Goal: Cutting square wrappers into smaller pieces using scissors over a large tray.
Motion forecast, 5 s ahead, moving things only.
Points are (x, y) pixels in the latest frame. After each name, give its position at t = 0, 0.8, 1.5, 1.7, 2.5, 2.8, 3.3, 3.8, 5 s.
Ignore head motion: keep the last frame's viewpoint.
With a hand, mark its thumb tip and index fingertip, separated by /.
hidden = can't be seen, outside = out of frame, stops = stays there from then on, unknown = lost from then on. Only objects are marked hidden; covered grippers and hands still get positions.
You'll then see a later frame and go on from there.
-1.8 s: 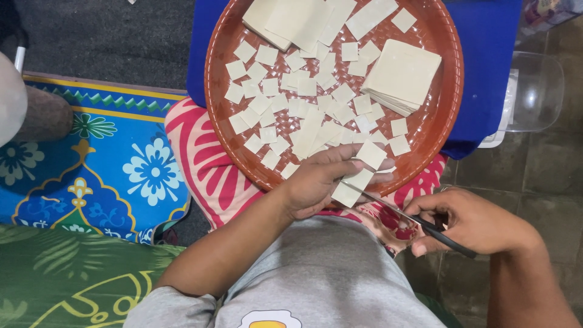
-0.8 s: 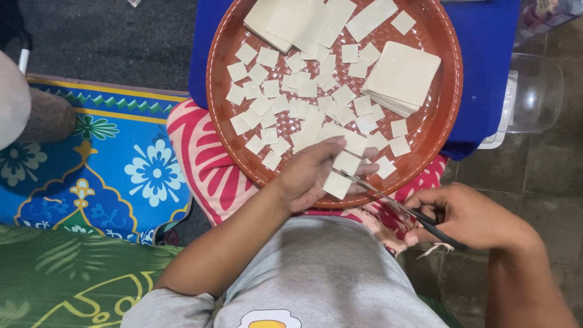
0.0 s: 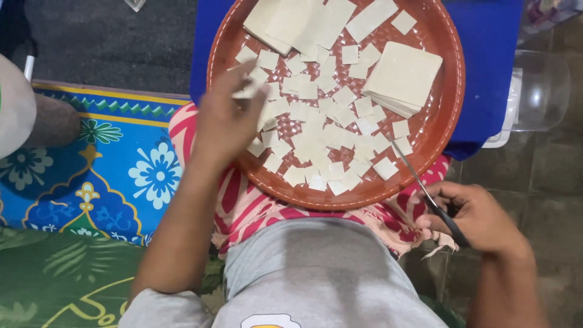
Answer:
black-handled scissors: (428, 198) (409, 190) (334, 308) (328, 310) (376, 251) (383, 197) (359, 196) (365, 189) (364, 184)
cream wrapper strip: (310, 135) (310, 135) (310, 135) (310, 135) (323, 121) (336, 94) (356, 105) (365, 118) (356, 118)
left hand: (265, 93)/(255, 64) (310, 136)/(304, 115) (317, 133)/(318, 112) (318, 132)/(319, 114) (325, 138)/(316, 129) (319, 91)/(311, 72) (331, 107)/(335, 87) (342, 121)/(346, 100) (315, 117)/(333, 106)
right hand: (423, 225)/(418, 204) (391, 218)/(393, 199) (334, 326)/outside (328, 320)/outside (348, 248)/(362, 244) (357, 222)/(365, 198) (337, 222)/(343, 200) (340, 213)/(349, 191) (341, 209)/(349, 193)

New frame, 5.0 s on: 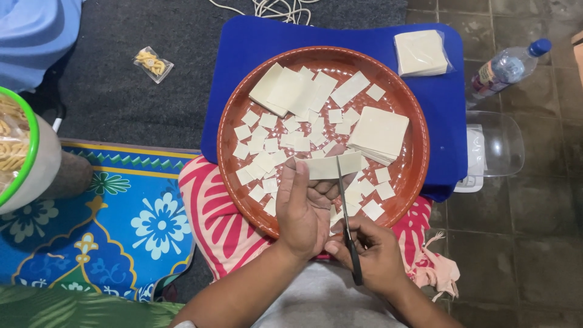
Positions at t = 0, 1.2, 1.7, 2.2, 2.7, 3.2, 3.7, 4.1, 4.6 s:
black-handled scissors: (347, 225) (337, 234) (363, 220) (350, 234) (349, 228) (350, 226) (349, 223) (354, 223) (395, 214)
cream wrapper strip: (332, 167) (302, 160) (316, 157) (329, 160) (337, 164) (340, 169) (340, 170) (303, 158) hidden
left hand: (301, 168)/(314, 159) (286, 157)/(299, 149) (303, 159)/(305, 154) (307, 159)/(324, 145) (316, 164)/(330, 149) (323, 171)/(335, 153) (316, 171)/(335, 152) (288, 161)/(311, 145) (286, 175)/(276, 148)
right hand: (330, 249)/(335, 234) (324, 258)/(326, 247) (348, 242)/(347, 228) (336, 257)/(335, 243) (333, 252)/(335, 233) (331, 250)/(335, 235) (333, 249)/(337, 233) (342, 246)/(341, 234) (375, 229)/(378, 218)

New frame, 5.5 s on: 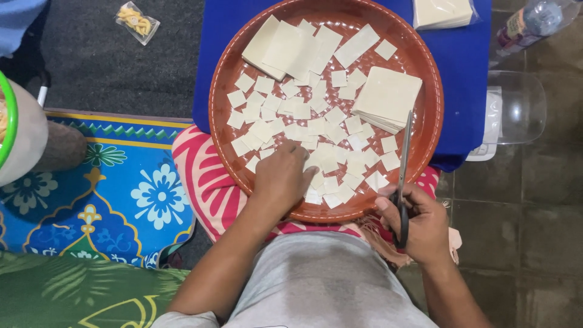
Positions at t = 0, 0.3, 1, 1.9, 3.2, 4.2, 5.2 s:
black-handled scissors: (402, 185) (402, 186) (377, 209) (376, 227) (389, 227) stops
cream wrapper strip: (320, 158) (320, 158) (333, 165) (334, 170) (333, 187) (336, 200) (340, 198)
left hand: (312, 170)/(304, 158) (313, 169)/(307, 160) (333, 178)/(327, 166) (332, 170)/(333, 141) (326, 166)/(347, 175) (337, 178)/(351, 190) (338, 171)/(355, 186)
right hand: (380, 202)/(384, 192) (381, 201)/(385, 191) (363, 233)/(365, 212) (363, 259)/(357, 226) (384, 251)/(379, 229) (400, 264)/(391, 234) (400, 256)/(389, 236)

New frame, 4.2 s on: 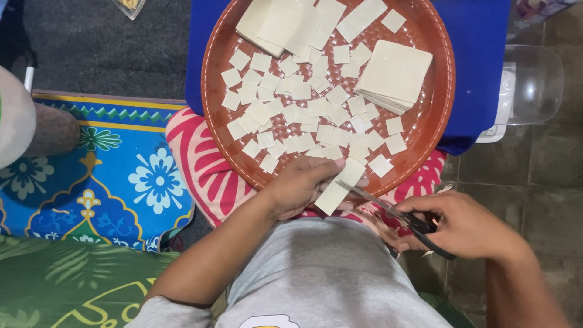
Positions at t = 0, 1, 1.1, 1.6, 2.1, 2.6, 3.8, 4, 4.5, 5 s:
black-handled scissors: (395, 215) (397, 214) (398, 213) (413, 231) (407, 230) (398, 224) (394, 219) (390, 216) (398, 218) (490, 173)
cream wrapper strip: (340, 187) (344, 184) (344, 184) (333, 183) (340, 186) (342, 186) (344, 184) (341, 182) (329, 150) hidden
left hand: (340, 164)/(355, 176) (342, 156)/(360, 172) (342, 154)/(359, 169) (335, 155)/(356, 151) (344, 160)/(364, 154) (348, 159)/(367, 154) (352, 159)/(371, 153) (345, 157)/(364, 152) (323, 136)/(342, 125) (283, 94)/(287, 77)
right hand: (404, 252)/(395, 221) (404, 244)/(394, 223) (404, 243)/(393, 224) (414, 261)/(408, 243) (405, 258)/(402, 243) (404, 252)/(395, 242) (397, 251)/(396, 238) (396, 249)/(391, 233) (396, 248)/(390, 228) (449, 189)/(457, 169)

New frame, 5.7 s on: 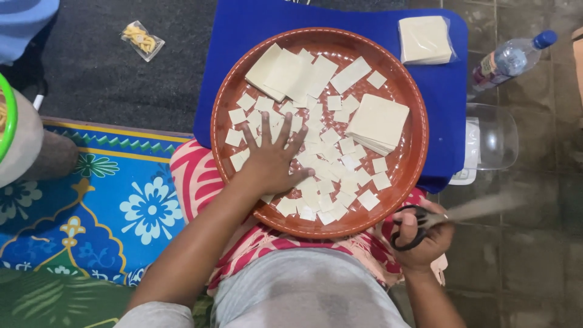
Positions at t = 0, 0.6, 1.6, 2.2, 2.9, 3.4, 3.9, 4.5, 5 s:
black-handled scissors: (442, 219) (419, 209) (422, 208) (424, 209) (419, 211) (412, 209) (416, 217) (427, 237) (410, 222)
square cream wrapper sheet: (291, 74) (291, 74) (304, 67) (304, 67) (272, 79) (276, 129) (317, 165) (370, 221) (344, 222)
left hand: (313, 168)/(303, 129) (313, 182)/(299, 137) (293, 102)/(303, 80) (292, 93)/(299, 85) (237, 71)/(255, 62) (269, 129)/(276, 119) (309, 179)/(313, 164) (328, 217)/(343, 208) (341, 207)/(335, 181)
right hand: (409, 214)/(424, 203) (393, 209)/(403, 206) (392, 206)/(401, 205) (395, 206)/(405, 205) (388, 212)/(398, 208) (383, 209)/(394, 205) (389, 213)/(399, 208) (369, 247)/(390, 224) (359, 226)/(379, 208)

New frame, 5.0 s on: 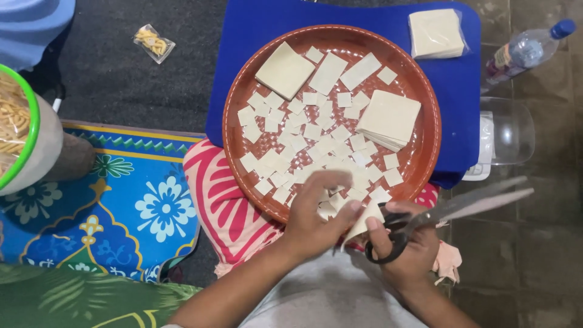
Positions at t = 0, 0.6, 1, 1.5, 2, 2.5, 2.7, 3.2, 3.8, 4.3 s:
black-handled scissors: (426, 220) (432, 213) (433, 215) (431, 211) (432, 207) (418, 183) (413, 187) (423, 192) (443, 191) (434, 191)
square cream wrapper sheet: (362, 221) (366, 212) (361, 215) (362, 212) (364, 213) (357, 216) (355, 212) (357, 215) (363, 218) (353, 209)
left hand: (354, 206)/(347, 180) (357, 220)/(360, 210) (354, 214)/(359, 209) (357, 216)/(361, 209) (362, 226)/(365, 212) (348, 208)/(355, 199) (342, 193)/(348, 186) (355, 211)/(364, 202) (359, 216)/(370, 209) (354, 208)/(357, 195)
right hand: (373, 225)/(393, 207) (377, 227)/(396, 206) (376, 229)/(397, 207) (376, 227)/(395, 205) (379, 222)/(396, 201) (386, 203)/(393, 183) (381, 210)/(384, 191) (383, 214)/(393, 191) (395, 207)/(412, 185) (391, 209)/(403, 188)

